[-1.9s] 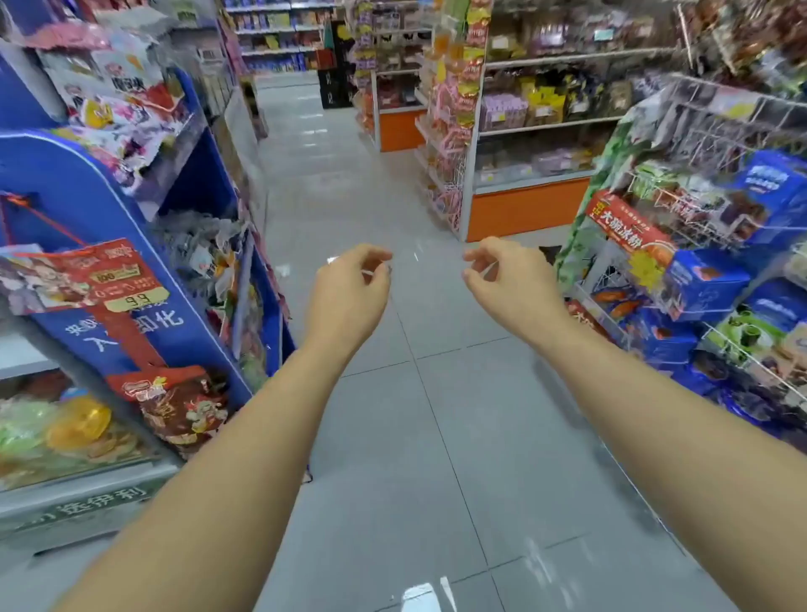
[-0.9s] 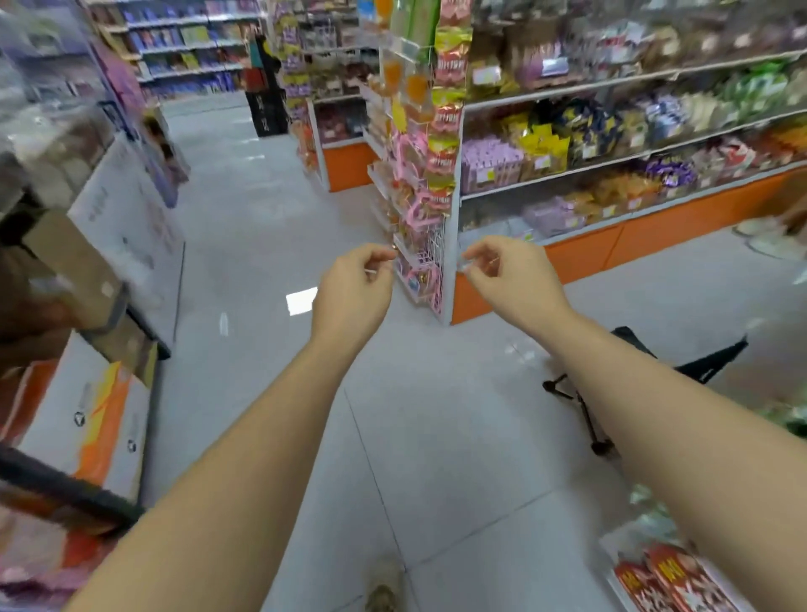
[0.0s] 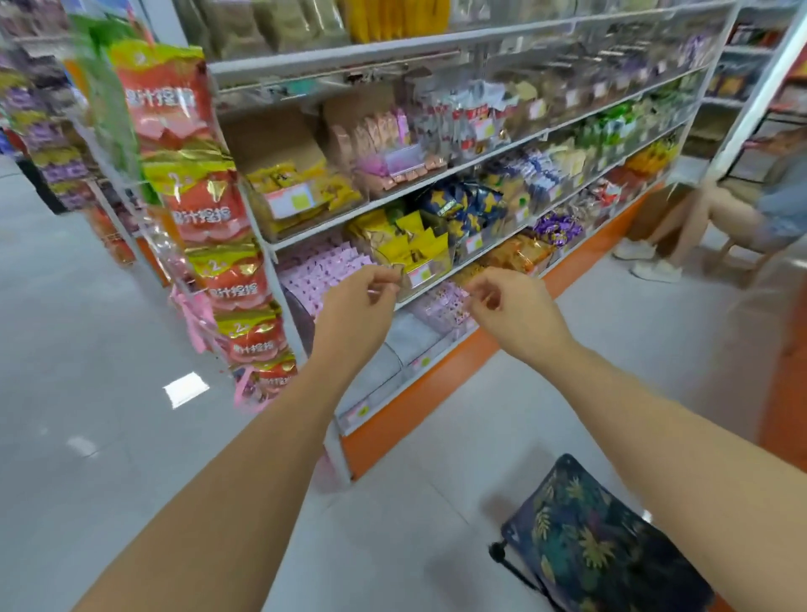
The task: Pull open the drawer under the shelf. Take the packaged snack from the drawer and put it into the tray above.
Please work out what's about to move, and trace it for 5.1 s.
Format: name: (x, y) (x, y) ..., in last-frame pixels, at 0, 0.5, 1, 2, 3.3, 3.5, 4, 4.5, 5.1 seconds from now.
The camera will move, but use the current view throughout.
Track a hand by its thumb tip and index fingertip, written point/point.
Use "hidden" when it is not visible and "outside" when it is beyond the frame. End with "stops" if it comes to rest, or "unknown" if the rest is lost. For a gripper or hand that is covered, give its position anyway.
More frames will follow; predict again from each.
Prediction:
orange drawer: (435, 389) (435, 389) (435, 389) (435, 389) (446, 377) (453, 379) (469, 385) stops
left hand: (388, 279)/(404, 275) (443, 217)/(449, 216) (426, 238)/(429, 238) (403, 370)/(398, 362) (418, 391)/(414, 382) (417, 399)/(414, 391) (439, 409)/(436, 409) (439, 414)/(434, 409) (442, 419)/(426, 401)
right hand: (472, 298)/(463, 291) (487, 211)/(480, 210) (460, 234)/(457, 236) (427, 351)/(422, 349) (441, 360)/(441, 362) (450, 368)/(449, 371) (467, 384)/(462, 382) (464, 390)/(460, 389) (470, 410)/(451, 401)

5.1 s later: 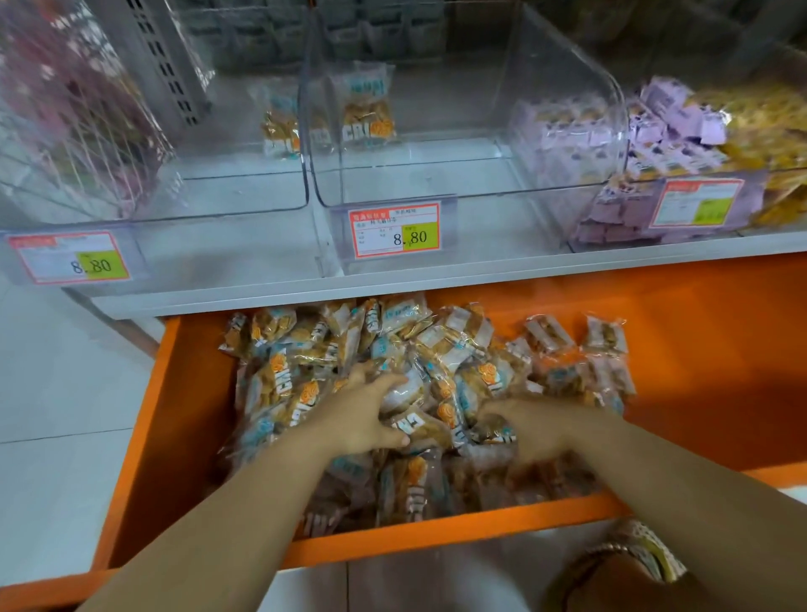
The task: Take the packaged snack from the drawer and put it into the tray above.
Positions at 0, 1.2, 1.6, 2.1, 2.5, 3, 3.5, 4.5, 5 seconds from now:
bunch of clear snack packets: (441, 416) (457, 462) hidden outside (127, 138) (90, 167) (127, 183) (241, 204) (241, 204)
left hand: (409, 439)/(407, 371) (378, 371)/(405, 274) (136, 216)/outside (45, 113)/outside (138, 200)/(163, 173) (74, 218)/(108, 180) (89, 219)/(127, 190) (131, 99)/(91, 11) (187, 86)/(155, 6)
right hand: (503, 468)/(472, 408) (527, 400)/(486, 301) (408, 276)/(326, 48) (153, 140)/(91, 19) (184, 186)/(172, 103) (224, 189)/(209, 165) (205, 159)/(194, 142) (166, 29)/outside (268, 90)/(253, 49)

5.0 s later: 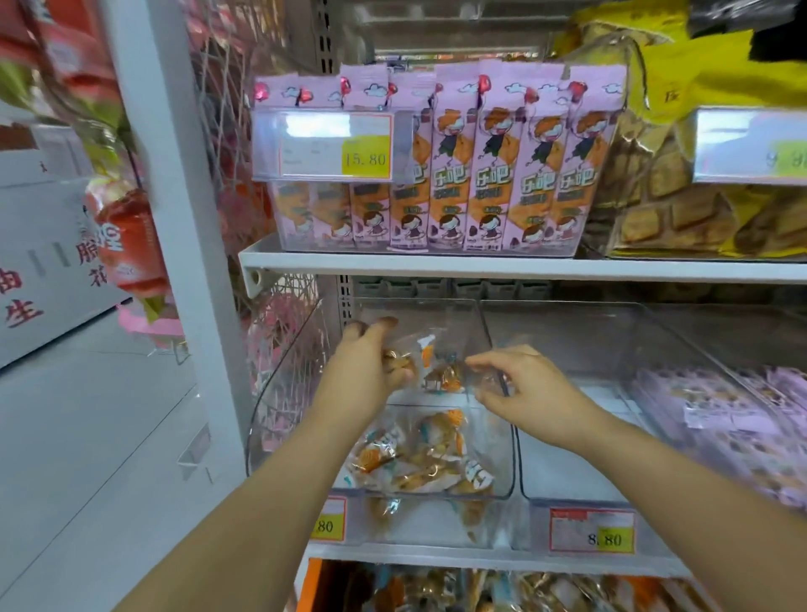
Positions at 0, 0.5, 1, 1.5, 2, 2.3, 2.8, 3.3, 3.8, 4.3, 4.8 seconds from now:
clear snack packet with teal label: (410, 357) (450, 378) (440, 382) (459, 374) (463, 372) (463, 372) (463, 372) (463, 372) hidden hidden hidden
clear snack packet with teal label: hidden hidden hidden (448, 427) (442, 430) (446, 410) (441, 397) (448, 407) (447, 392) (441, 394) (442, 383)
left hand: (407, 368)/(397, 318) (433, 383)/(435, 345) (415, 389)/(400, 347) (430, 375)/(417, 341) (438, 441)/(394, 437) (434, 444)/(416, 423) (428, 382)/(430, 372) (438, 437)/(430, 347) (437, 395)/(434, 334) (435, 394)/(416, 329) (410, 430)/(423, 411)
right hand: (474, 383)/(460, 350) (475, 384)/(457, 363) (474, 385)/(456, 369) (474, 385)/(455, 372) (474, 384)/(456, 373) (474, 384)/(457, 373) (477, 384)/(455, 375) (475, 386)/(456, 375) (478, 406)/(477, 355) (477, 406)/(478, 356) (455, 446)/(460, 414)

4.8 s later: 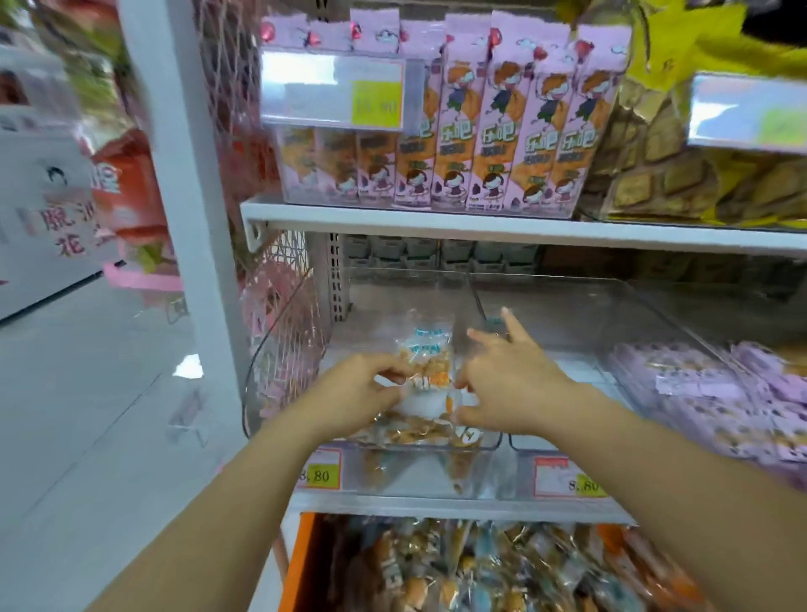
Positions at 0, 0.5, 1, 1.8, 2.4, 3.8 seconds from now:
clear snack packet with teal label: hidden (400, 420) (396, 389) (393, 372) (419, 376) (440, 379)
clear snack packet with teal label: hidden (452, 416) (420, 337) (460, 354) (447, 367) (447, 387)
left hand: (403, 392)/(415, 374) (401, 409)/(405, 400) (417, 387)/(395, 330) (413, 362)/(396, 338) (432, 314)/(457, 341) (422, 380)/(429, 326)
right hand: (447, 406)/(451, 378) (452, 368)/(435, 353) (460, 333)/(451, 306) (514, 349)/(513, 284) (505, 364)/(496, 332) (481, 374)/(474, 340)

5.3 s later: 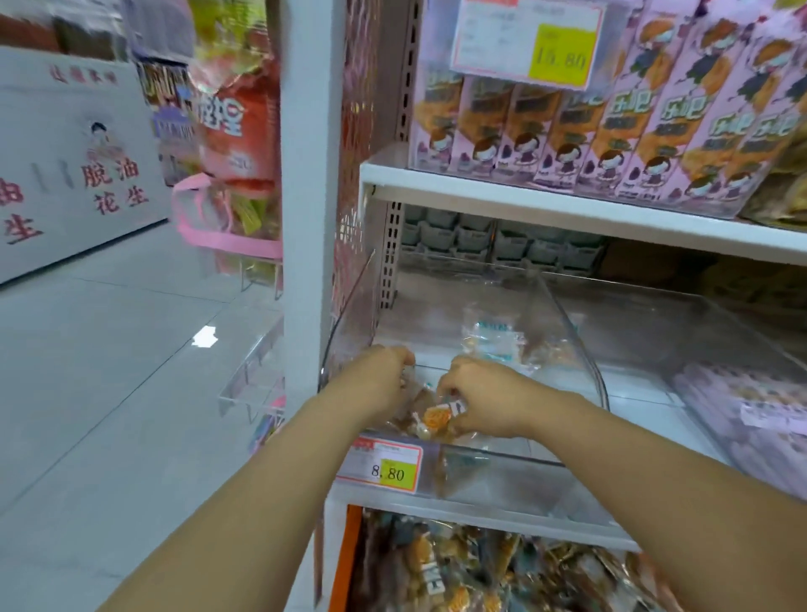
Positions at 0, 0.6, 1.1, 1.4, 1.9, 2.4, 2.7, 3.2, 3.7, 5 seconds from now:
clear snack packet with teal label: (435, 414) (462, 310) (429, 280) (431, 264) (459, 336) (522, 331) (491, 394) (511, 406) (509, 399) (509, 399)
clear snack packet with teal label: hidden (415, 406) (405, 406) (430, 371) (570, 332) (496, 330) (494, 405) (513, 415) stops
clear snack packet with teal label: hidden hidden hidden (417, 416) (417, 416) (417, 416) (418, 415) (419, 414) (420, 413) (541, 366)
left hand: (400, 382)/(413, 352) (440, 311)/(438, 291) (415, 282)/(407, 256) (419, 268)/(408, 238) (439, 330)/(448, 322) (490, 349)/(468, 317) (477, 412)/(489, 371) (485, 388)/(503, 357) (446, 389)/(436, 352) (545, 383)/(538, 325)
right hand: (452, 420)/(433, 395) (481, 314)/(490, 320) (397, 385)/(384, 370) (449, 370)/(449, 359) (580, 358)/(588, 333) (525, 361)/(532, 340) (568, 399)/(565, 352) (567, 393)/(566, 341) (569, 394)/(568, 339) (552, 372)/(552, 266)

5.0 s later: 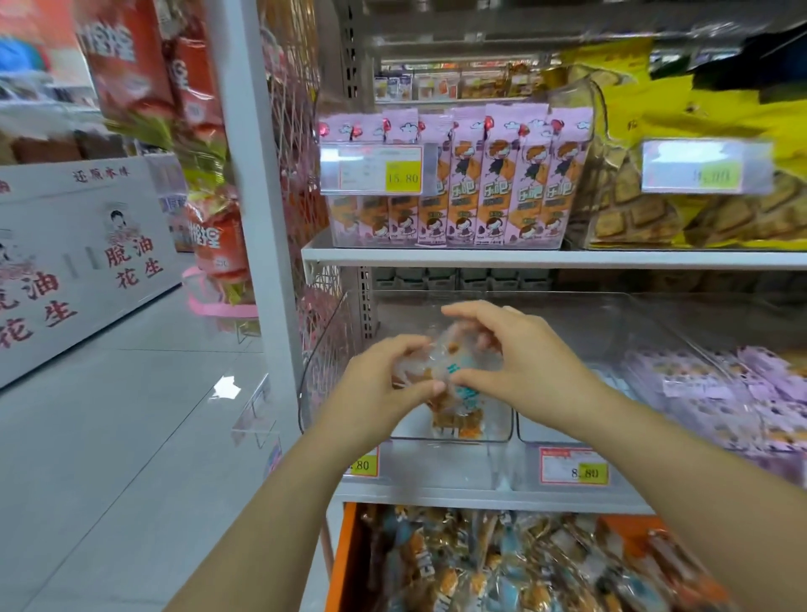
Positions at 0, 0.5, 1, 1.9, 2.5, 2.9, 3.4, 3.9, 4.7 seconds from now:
clear snack packet with teal label: (450, 368) (458, 408) (462, 431) (455, 432) (455, 432) (455, 432) (455, 432) (455, 432) hidden
handful of clear snack packets: hidden hidden hidden outside outside outside outside (528, 608) (459, 395)
left hand: (445, 380)/(439, 340) (452, 410)/(449, 385) (453, 428)/(445, 403) (452, 556)/(454, 542) outside/(454, 559) outside/(465, 584) outside/(477, 605) outside/(481, 572) (377, 382)/(407, 334)
right hand: (443, 371)/(434, 300) (467, 400)/(456, 365) (491, 403)/(490, 355) (588, 594)/(571, 569) outside/(557, 548) outside/(547, 578) outside/(536, 593) outside/(545, 560) (501, 453)/(486, 387)

